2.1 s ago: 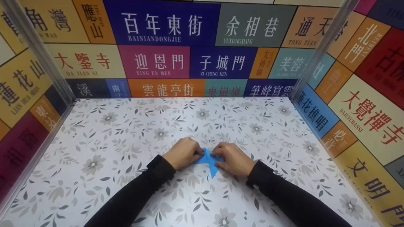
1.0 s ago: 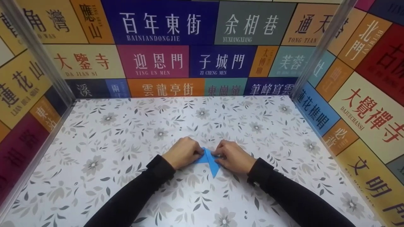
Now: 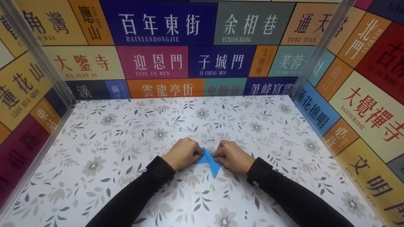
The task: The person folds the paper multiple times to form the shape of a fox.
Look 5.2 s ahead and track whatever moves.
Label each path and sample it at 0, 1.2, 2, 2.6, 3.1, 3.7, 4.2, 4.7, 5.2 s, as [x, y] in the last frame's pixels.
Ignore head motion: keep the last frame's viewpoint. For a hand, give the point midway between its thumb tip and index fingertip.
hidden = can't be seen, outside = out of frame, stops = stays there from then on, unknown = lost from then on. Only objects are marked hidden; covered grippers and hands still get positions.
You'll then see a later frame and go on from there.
right hand: [217, 154] [217, 156] [216, 152] [214, 149] stops

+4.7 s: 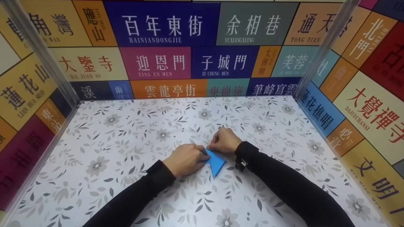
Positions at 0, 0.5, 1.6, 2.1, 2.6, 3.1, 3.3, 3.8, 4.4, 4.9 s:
left hand: [211, 158] [211, 158] [212, 158] [212, 158] [211, 158] [211, 158] [211, 158] [211, 158] [211, 158] [203, 153]
right hand: [214, 145] [216, 147] [224, 152] [228, 154] [230, 156] [231, 156] [232, 156] [224, 151] [217, 153] [217, 154]

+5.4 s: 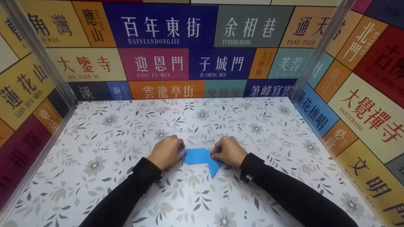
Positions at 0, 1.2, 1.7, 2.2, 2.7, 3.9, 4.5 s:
left hand: [188, 148] [184, 147] [189, 150] [194, 152] [199, 157] [203, 161] [204, 160]

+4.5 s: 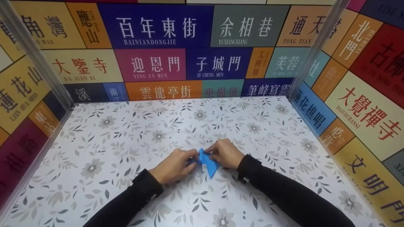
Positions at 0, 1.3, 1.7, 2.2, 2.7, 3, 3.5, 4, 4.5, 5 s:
left hand: [201, 161] [205, 168] [203, 169] [203, 166] stops

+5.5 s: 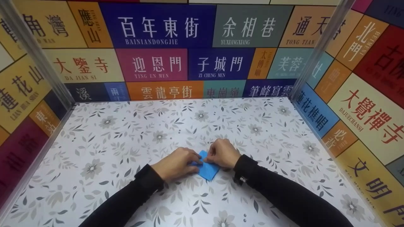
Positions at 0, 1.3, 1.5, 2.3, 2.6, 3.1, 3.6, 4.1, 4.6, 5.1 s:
left hand: [204, 164] [204, 147] [203, 148] [202, 151] [201, 153] [199, 155] [198, 157] [196, 158] [195, 159] [193, 161]

